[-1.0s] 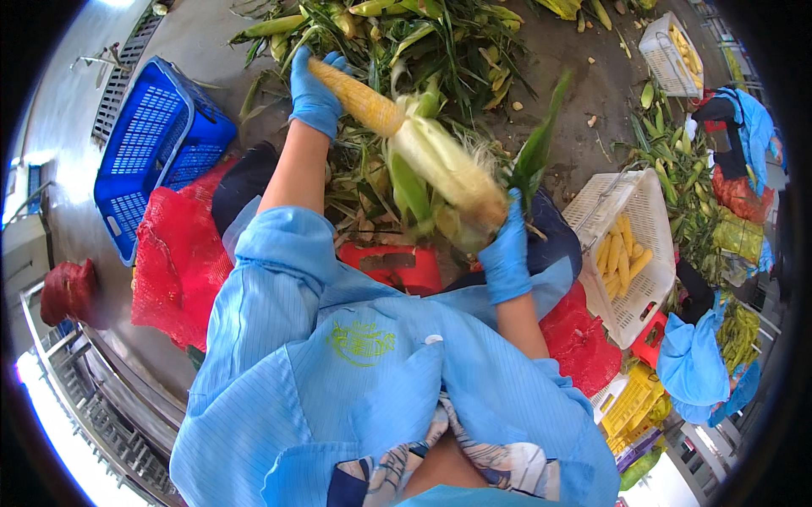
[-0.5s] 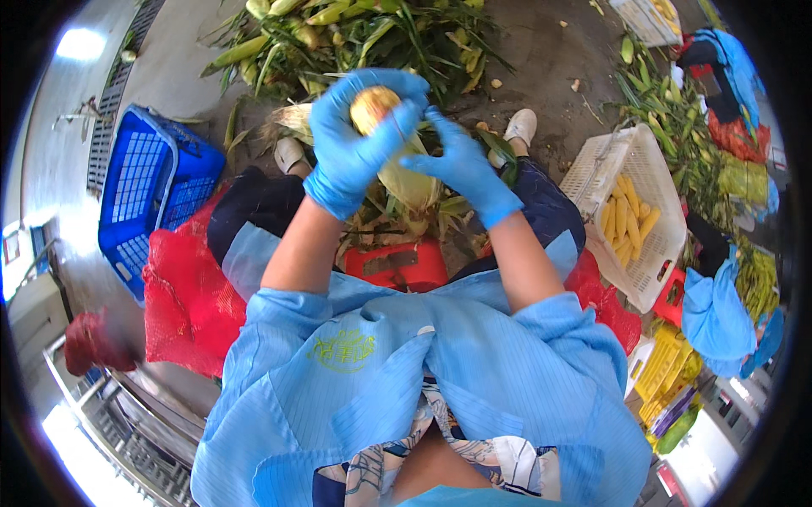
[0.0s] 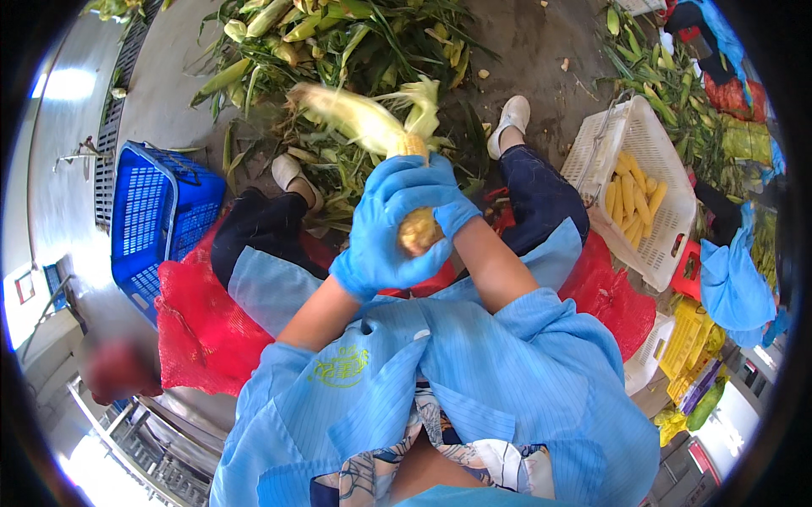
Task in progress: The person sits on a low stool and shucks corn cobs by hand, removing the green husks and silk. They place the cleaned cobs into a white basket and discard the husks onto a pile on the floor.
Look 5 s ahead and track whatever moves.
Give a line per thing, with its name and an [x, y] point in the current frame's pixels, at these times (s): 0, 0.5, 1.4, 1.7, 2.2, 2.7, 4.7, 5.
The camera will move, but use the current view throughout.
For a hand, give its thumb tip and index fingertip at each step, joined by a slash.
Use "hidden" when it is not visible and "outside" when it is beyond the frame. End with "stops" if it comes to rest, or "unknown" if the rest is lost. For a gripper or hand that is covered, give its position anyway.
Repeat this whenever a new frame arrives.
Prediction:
yellow corn cob: [415, 203] [373, 218] [273, 239] [312, 236] [366, 183] [334, 246] [345, 179] [352, 237]
green corn husk: [368, 120] [379, 104] [337, 173] [305, 154] [406, 195] [434, 201] hidden hidden
corn stalk stub: hidden hidden [318, 141] [355, 127] [398, 121] [425, 200] [376, 116] [394, 130]
left hand: [444, 241]/[447, 195] [399, 202]/[380, 179] [272, 242]/[327, 211] [315, 206]/[362, 210] [390, 210]/[370, 168] [336, 284]/[364, 240] [361, 212]/[336, 183] [378, 247]/[381, 228]
right hand: [405, 149]/[398, 144] [397, 161]/[404, 148] [468, 187]/[459, 167] [402, 193]/[385, 105] [392, 171]/[379, 144] [455, 185]/[443, 184] [384, 186]/[390, 195] [404, 171]/[363, 148]

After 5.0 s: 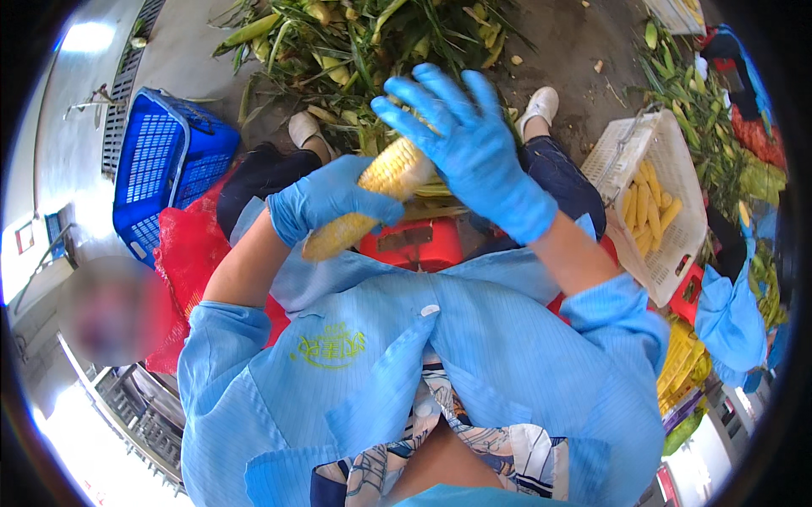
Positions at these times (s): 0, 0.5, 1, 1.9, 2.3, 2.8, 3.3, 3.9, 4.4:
yellow corn cob: [370, 198] [390, 189] [365, 156] [451, 187] [649, 216] hidden hidden hidden hidden
corn stalk stub: [427, 96] [448, 119] [675, 297] hidden hidden hidden hidden hidden hidden
bunch of loose corn husks: [419, 184] [419, 184] [419, 184] [419, 184] [419, 184] [419, 184] [419, 184] [420, 148] [400, 138]
left hand: [398, 211]/[401, 193] [399, 155]/[427, 161] [346, 110]/[392, 109] [448, 142]/[446, 117] [367, 117]/[380, 104] [354, 122]/[371, 116] [363, 129]/[366, 128] [389, 189]/[367, 213] [395, 164]/[396, 161]
right hand: [434, 138]/[397, 106] [429, 144]/[439, 139] [661, 292]/[666, 292] [448, 247]/[446, 225] [653, 234]/[639, 219] [518, 106]/[509, 99] [399, 114]/[399, 91] [468, 130]/[477, 108] [424, 149]/[426, 151]

